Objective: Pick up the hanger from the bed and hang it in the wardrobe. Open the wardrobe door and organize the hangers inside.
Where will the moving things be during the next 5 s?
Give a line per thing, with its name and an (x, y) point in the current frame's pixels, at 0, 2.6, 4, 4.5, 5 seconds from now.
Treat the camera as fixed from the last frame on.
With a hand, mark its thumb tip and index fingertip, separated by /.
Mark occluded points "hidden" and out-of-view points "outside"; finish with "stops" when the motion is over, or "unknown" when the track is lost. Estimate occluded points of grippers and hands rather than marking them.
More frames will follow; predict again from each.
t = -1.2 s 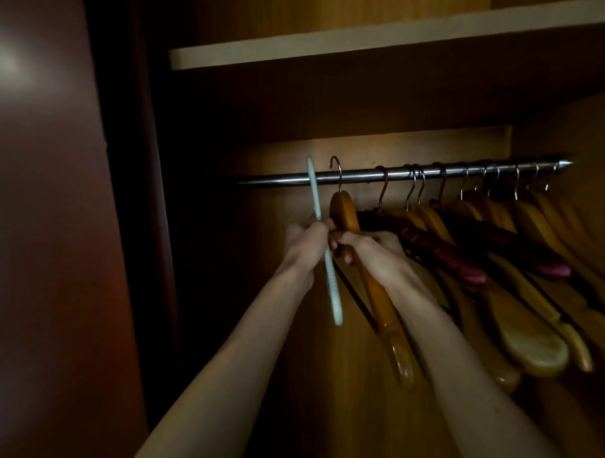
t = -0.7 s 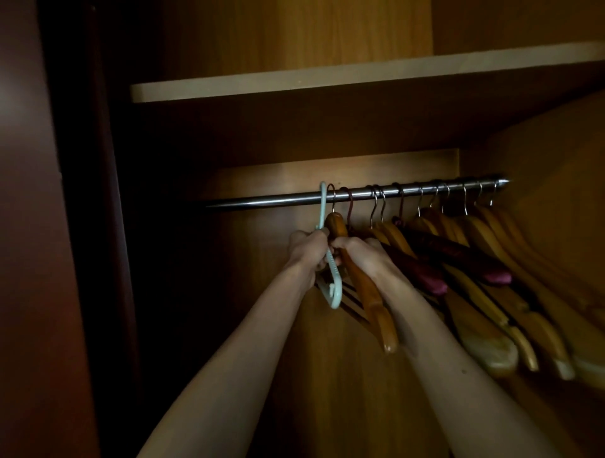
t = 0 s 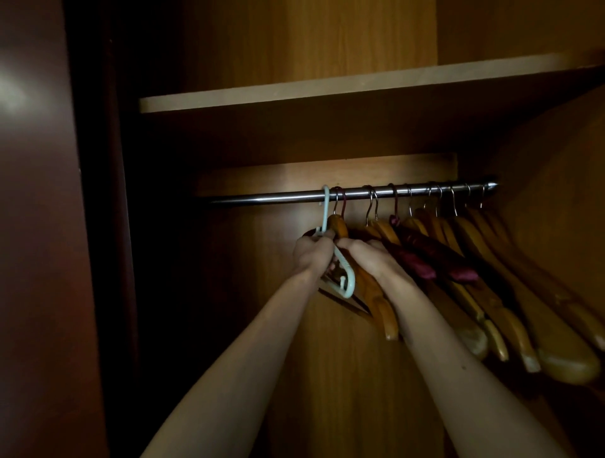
dark red sliding wardrobe door: (43, 236) outside outside stops
left hand: (328, 230)/(337, 248) outside outside outside outside
right hand: (337, 245)/(334, 257) outside outside outside outside

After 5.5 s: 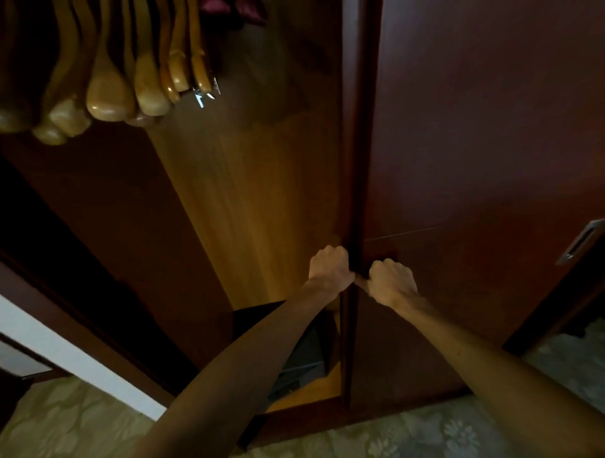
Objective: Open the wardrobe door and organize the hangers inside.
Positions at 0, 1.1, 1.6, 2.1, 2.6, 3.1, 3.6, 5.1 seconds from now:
dark red sliding wardrobe door: (353, 203) (392, 188) outside stops
pair of red padded hangers: (232, 9) (232, 9) (232, 9) outside outside outside (271, 58) (283, 199)
left hand: (349, 268)/(343, 263) (373, 239)/(368, 245) outside outside outside outside (284, 43)/(293, 54) (271, 198)/(279, 217)
right hand: (351, 275)/(375, 291) (382, 262)/(385, 261) (285, 22)/(296, 48) outside outside outside (259, 64)/(279, 60) (272, 228)/(305, 204)

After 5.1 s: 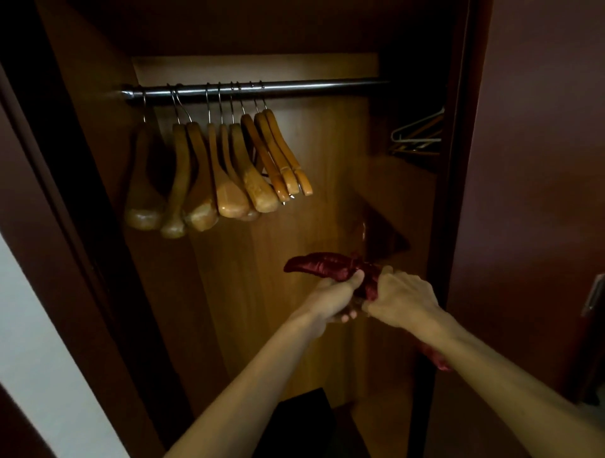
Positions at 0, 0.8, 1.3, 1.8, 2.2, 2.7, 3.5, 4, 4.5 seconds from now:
pair of red padded hangers: (359, 276) (351, 149) (316, 114) (311, 127) (305, 135) stops
pair of wooden clip hangers: (282, 154) (282, 154) (282, 154) (282, 154) (282, 154) (282, 156) (284, 153) (286, 151) (311, 247)
left hand: (363, 275)/(366, 291) (346, 125)/(345, 136) (296, 100)/(303, 111) (294, 116)/(296, 122) (263, 112)/(267, 119) (285, 135)/(266, 137) (289, 138)/(269, 127) (299, 143)/(283, 150) (325, 238)/(311, 243)
right hand: (360, 302)/(381, 279) (348, 126)/(343, 134) (312, 99)/(315, 107) (307, 117)/(307, 125) (311, 98)/(309, 98) (275, 165)/(285, 151) (302, 187)/(303, 176) (287, 160)/(294, 163) (327, 265)/(329, 252)

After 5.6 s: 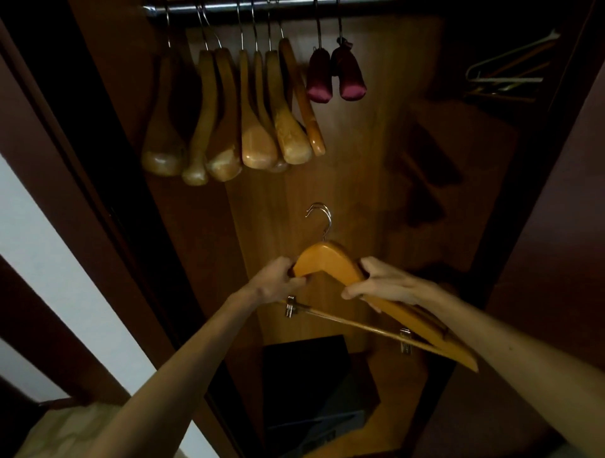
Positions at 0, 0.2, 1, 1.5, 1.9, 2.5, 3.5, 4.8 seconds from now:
pair of red padded hangers: (336, 74) (336, 74) (336, 74) (336, 57) (338, 60) (365, 71) stops
pair of wooden clip hangers: (345, 279) (352, 275) (370, 243) (370, 237) (376, 198) (354, 127) (333, 91) (327, 94)
slim orange wooden hanger: (302, 96) (302, 96) (302, 96) (302, 96) (302, 96) (302, 96) (302, 96) (295, 49)
wide pale worn wooden hanger: (285, 113) (285, 113) (285, 113) (285, 113) (285, 113) (285, 113) (285, 113) (293, 90)
left hand: (310, 281)/(306, 281) (311, 274)/(306, 270) (378, 193)/(360, 210) (372, 183)/(364, 197) (376, 132)/(361, 145) (346, 57)/(332, 80) (316, 25)/(306, 48) (291, 54)/(276, 68)
right hand: (337, 287)/(341, 273) (333, 285)/(344, 278) (347, 229)/(370, 234) (312, 69)/(331, 69) (350, 78)/(357, 79) (347, 100)/(344, 114) (327, 59)/(324, 66) (277, 128)/(301, 83)

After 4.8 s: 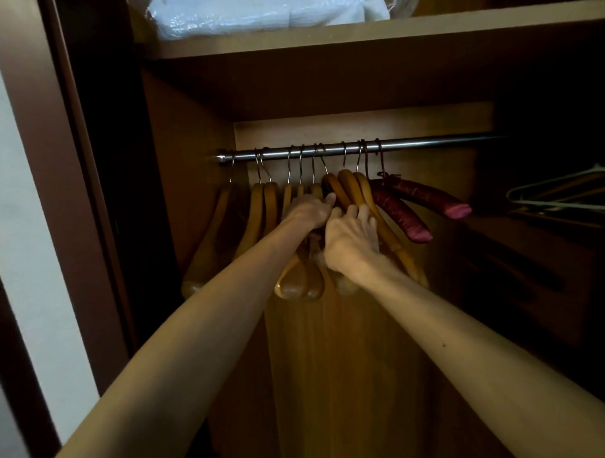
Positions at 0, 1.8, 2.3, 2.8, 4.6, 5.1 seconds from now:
slim orange wooden hanger: (333, 203) (367, 363) (335, 444) (369, 445) (339, 317) (349, 288)
wide pale worn wooden hanger: (329, 241) (369, 393) (316, 453) (331, 429) (441, 353) (429, 342)
right hand: (314, 254)/(339, 215) (351, 400)/(379, 350) (376, 434)/(378, 368) outside/(384, 445) (392, 310)/(395, 322) (383, 300)/(387, 309)

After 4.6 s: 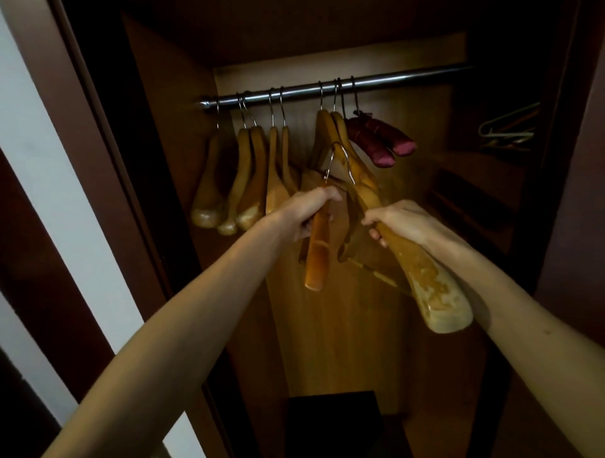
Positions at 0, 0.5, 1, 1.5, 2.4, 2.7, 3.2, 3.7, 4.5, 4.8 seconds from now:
dark red sliding wardrobe door: (532, 236) (532, 236) (532, 236) (532, 236) (532, 236) (532, 236) (532, 236) (532, 236) (557, 288) (538, 291)
slim orange wooden hanger: (320, 231) (327, 211) (326, 181) (317, 176) (316, 172) (310, 176) stops
wide pale worn wooden hanger: (392, 241) (388, 241) (356, 201) (336, 175) (336, 175) (335, 180) (320, 187) stops
left hand: (339, 197)/(338, 208) (329, 188)/(327, 197) (324, 144)/(323, 156) (309, 112)/(302, 133) (306, 118)/(302, 142) (306, 136)/(296, 142) (315, 157)/(308, 147) (456, 307)/(456, 301) (505, 330)/(497, 317) (475, 331)/(461, 315)
right hand: (360, 220)/(363, 229) (356, 217)/(358, 223) (328, 166)/(328, 173) (312, 130)/(317, 142) (310, 133)/(322, 145) (318, 148)/(327, 152) (331, 182)/(338, 188) (423, 343)/(418, 339) (481, 372)/(486, 380) (473, 388)/(482, 391)

